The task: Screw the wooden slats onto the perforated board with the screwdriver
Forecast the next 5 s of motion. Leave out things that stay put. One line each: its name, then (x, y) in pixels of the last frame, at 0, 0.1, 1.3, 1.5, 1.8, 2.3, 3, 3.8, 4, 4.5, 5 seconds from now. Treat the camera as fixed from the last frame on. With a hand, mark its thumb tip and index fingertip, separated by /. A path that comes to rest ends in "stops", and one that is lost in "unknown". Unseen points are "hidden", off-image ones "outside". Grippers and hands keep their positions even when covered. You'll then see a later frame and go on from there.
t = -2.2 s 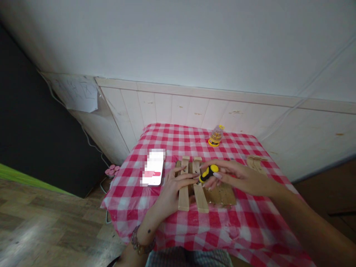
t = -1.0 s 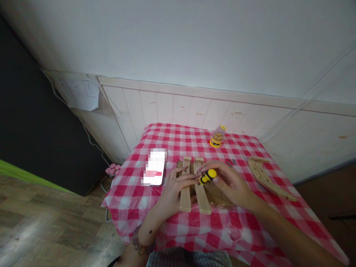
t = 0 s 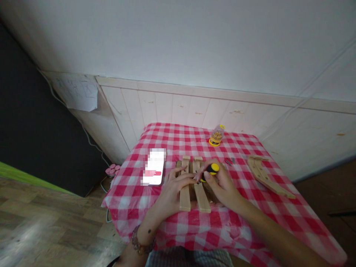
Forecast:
yellow and black screwdriver: (209, 173) (208, 174) (206, 174) (204, 174) (204, 176) (204, 173) (208, 174) (233, 166) (259, 162) (297, 170) (233, 159)
right hand: (205, 171)/(200, 172) (212, 170)/(197, 171) (201, 173)/(198, 165) (199, 169)/(192, 166) (206, 176)/(192, 161) (200, 173)/(197, 168) (203, 163)/(204, 170) (233, 153)/(236, 159) (268, 149)/(268, 153) (288, 160)/(292, 160) (229, 159)/(229, 162)

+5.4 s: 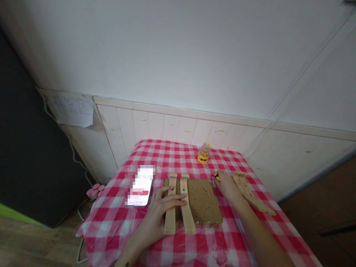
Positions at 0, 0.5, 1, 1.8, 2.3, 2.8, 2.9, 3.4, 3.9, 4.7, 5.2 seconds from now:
yellow and black screwdriver: (217, 177) (220, 174) (215, 176) (219, 174) (195, 188) (193, 192) (194, 192) (192, 197) (196, 193) stops
right hand: (216, 177)/(214, 177) (218, 174)/(215, 172) (211, 174)/(205, 167) (210, 172)/(208, 172) (190, 184)/(185, 187) (191, 184)/(185, 189) (191, 184)/(185, 189) (192, 187)/(184, 193) (191, 186)/(186, 190) (195, 186)/(187, 188) (194, 187)/(186, 189)

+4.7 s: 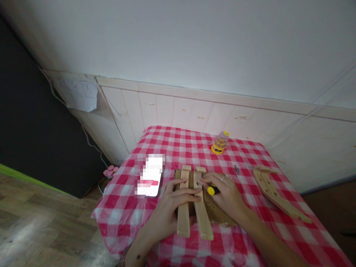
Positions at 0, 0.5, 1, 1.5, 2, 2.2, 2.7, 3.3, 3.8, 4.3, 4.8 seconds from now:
yellow and black screwdriver: (212, 191) (209, 189) (208, 191) (209, 189) (226, 183) (229, 172) (209, 171) (208, 170) stops
right hand: (211, 181)/(202, 183) (209, 182)/(200, 184) (210, 185)/(199, 185) (201, 182)/(197, 183) (211, 177)/(209, 168) (232, 162)/(220, 159) (213, 159)/(207, 166) (216, 157)/(206, 165) (212, 160)/(201, 159) (207, 167)/(205, 164) (213, 160)/(196, 163)

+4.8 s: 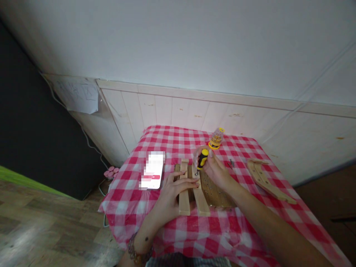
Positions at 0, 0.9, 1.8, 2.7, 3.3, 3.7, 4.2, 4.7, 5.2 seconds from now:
right hand: (208, 150)/(194, 155) (203, 157)/(199, 156) (211, 153)/(198, 155) (211, 154)/(203, 156) (213, 149)/(200, 154) (205, 153)/(201, 152) (208, 153)/(201, 154) (212, 149)/(201, 151) (203, 152)/(203, 151)

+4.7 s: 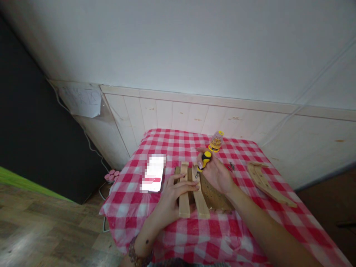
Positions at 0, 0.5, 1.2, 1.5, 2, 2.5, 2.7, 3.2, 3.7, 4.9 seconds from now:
right hand: (211, 152)/(200, 154) (202, 155)/(203, 154) (201, 168)/(197, 163) (203, 161)/(207, 156) (210, 163)/(200, 148) (206, 159)/(204, 160) (209, 155)/(207, 157) (214, 151)/(211, 157) (213, 148)/(203, 154) (204, 160)/(204, 157)

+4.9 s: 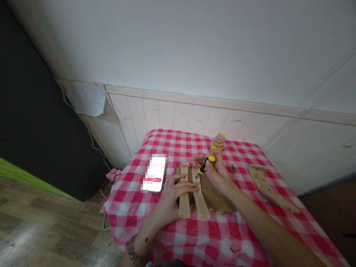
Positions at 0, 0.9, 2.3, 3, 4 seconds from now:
right hand: (205, 162)/(206, 158) (210, 157)/(205, 154) (213, 159)/(212, 159) stops

